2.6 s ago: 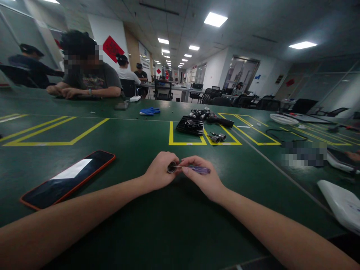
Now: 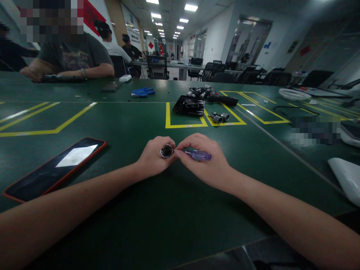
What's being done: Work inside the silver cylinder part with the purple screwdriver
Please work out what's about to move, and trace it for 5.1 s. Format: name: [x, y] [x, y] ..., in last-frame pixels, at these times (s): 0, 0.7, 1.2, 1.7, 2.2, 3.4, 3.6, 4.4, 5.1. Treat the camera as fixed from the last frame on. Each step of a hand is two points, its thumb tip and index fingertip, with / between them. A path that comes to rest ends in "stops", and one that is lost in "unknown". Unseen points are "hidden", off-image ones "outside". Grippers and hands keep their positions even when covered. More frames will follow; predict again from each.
purple screwdriver: [194, 154] [190, 149] [191, 157] [195, 154] [195, 146] [192, 153] [182, 146] [170, 123] [188, 149]
right hand: [179, 155]/[177, 154] [178, 154]/[175, 154] [182, 161]/[174, 160] [187, 158]/[179, 156] [187, 149]/[184, 149] [180, 156]/[177, 156] [168, 153]/[166, 152] [154, 134]/[164, 139] [177, 157]/[175, 155]

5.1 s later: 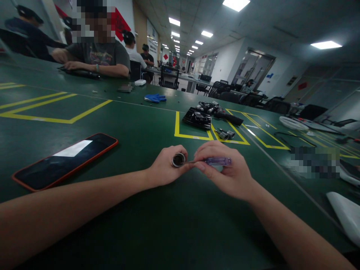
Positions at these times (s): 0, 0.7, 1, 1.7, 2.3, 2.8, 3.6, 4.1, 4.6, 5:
purple screwdriver: [209, 161] [209, 165] [212, 165] [202, 178] [196, 149] [199, 154] [201, 157] [201, 156] [203, 155] [204, 159]
right hand: [198, 167]/[195, 165] [198, 170]/[194, 165] [201, 168]/[198, 165] [193, 179]/[191, 175] [184, 153]/[185, 154] [189, 158]/[185, 159] [193, 164]/[192, 162] [192, 163]/[190, 160] [195, 160]/[194, 157] [199, 166]/[198, 165]

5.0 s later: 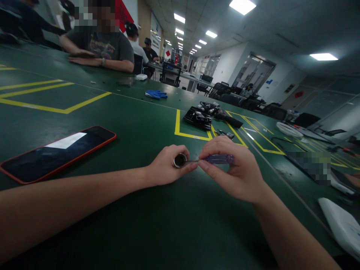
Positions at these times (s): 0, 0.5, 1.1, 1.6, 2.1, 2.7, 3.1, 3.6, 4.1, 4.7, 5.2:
purple screwdriver: [209, 159] [212, 153] [214, 166] [211, 172] [191, 191] [205, 191] [207, 195] [204, 195] [191, 181] [209, 190] [211, 180]
right hand: [203, 166]/[202, 165] [209, 155]/[209, 151] [206, 171]/[204, 167] [204, 177]/[201, 173] [189, 194]/[191, 202] [199, 191]/[200, 192] [198, 192]/[199, 194] [197, 190]/[196, 192] [193, 189]/[194, 196] [204, 189]/[202, 192] [206, 181]/[204, 182]

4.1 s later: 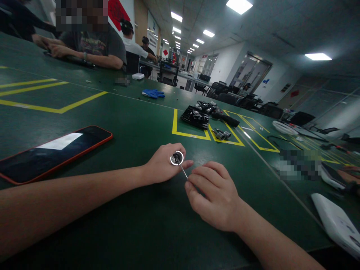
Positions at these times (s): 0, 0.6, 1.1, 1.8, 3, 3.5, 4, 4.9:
purple screwdriver: [187, 178] [204, 187] [206, 177] [200, 189] [191, 176] [209, 179] [209, 165] [202, 191]
right hand: [189, 187]/[190, 194] [199, 187]/[197, 189] [201, 178]/[200, 179] [195, 189]/[192, 189] [195, 187]/[190, 188] [203, 181]/[201, 182] [206, 162]/[207, 163] [199, 194]/[196, 193]

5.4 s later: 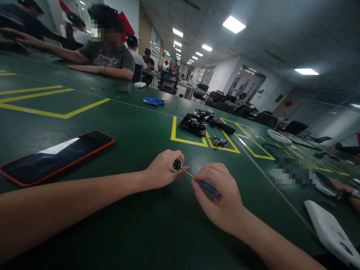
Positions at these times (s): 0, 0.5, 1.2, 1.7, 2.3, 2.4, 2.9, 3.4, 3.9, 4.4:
purple screwdriver: [201, 183] [193, 150] [186, 135] [189, 142] [199, 155] [202, 164] [203, 179] [206, 175] [208, 167] [209, 169]
right hand: [197, 184]/[195, 185] [185, 149]/[189, 154] [175, 138]/[179, 140] [178, 147]/[181, 148] [188, 160]/[191, 160] [194, 169]/[195, 169] [200, 180]/[196, 181] [202, 178]/[199, 177] [203, 169]/[202, 169] [203, 171]/[203, 171]

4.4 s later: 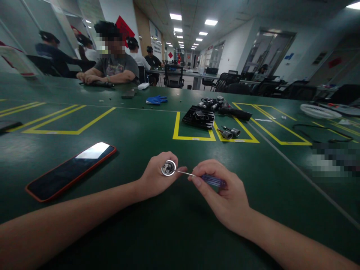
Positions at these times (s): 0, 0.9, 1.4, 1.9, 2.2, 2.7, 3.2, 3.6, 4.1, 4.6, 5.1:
silver cylinder part: [169, 168] [167, 168] [168, 171] [167, 171] [168, 172] [168, 173] [169, 173] [169, 174] [167, 181] [168, 180] [167, 174]
purple screwdriver: [202, 178] [194, 196] [193, 173] [177, 146] [181, 142] [178, 145] [177, 139] [172, 134] [165, 140] [172, 138] [173, 135]
left hand: [183, 170]/[175, 171] [182, 167]/[174, 168] [184, 174]/[177, 173] [187, 177]/[179, 173] [188, 179]/[181, 174] [189, 181]/[183, 176] [190, 180]/[183, 176] [191, 179]/[181, 175] [189, 177]/[179, 177] [189, 175]/[179, 175] [188, 179]/[177, 177]
right hand: [196, 181]/[194, 181] [191, 197]/[184, 197] [182, 175]/[184, 177] [158, 148]/[166, 153] [160, 146]/[170, 153] [158, 147]/[168, 154] [156, 144]/[168, 145] [162, 143]/[164, 137] [155, 136]/[161, 137] [164, 135]/[168, 137] [160, 143]/[166, 142]

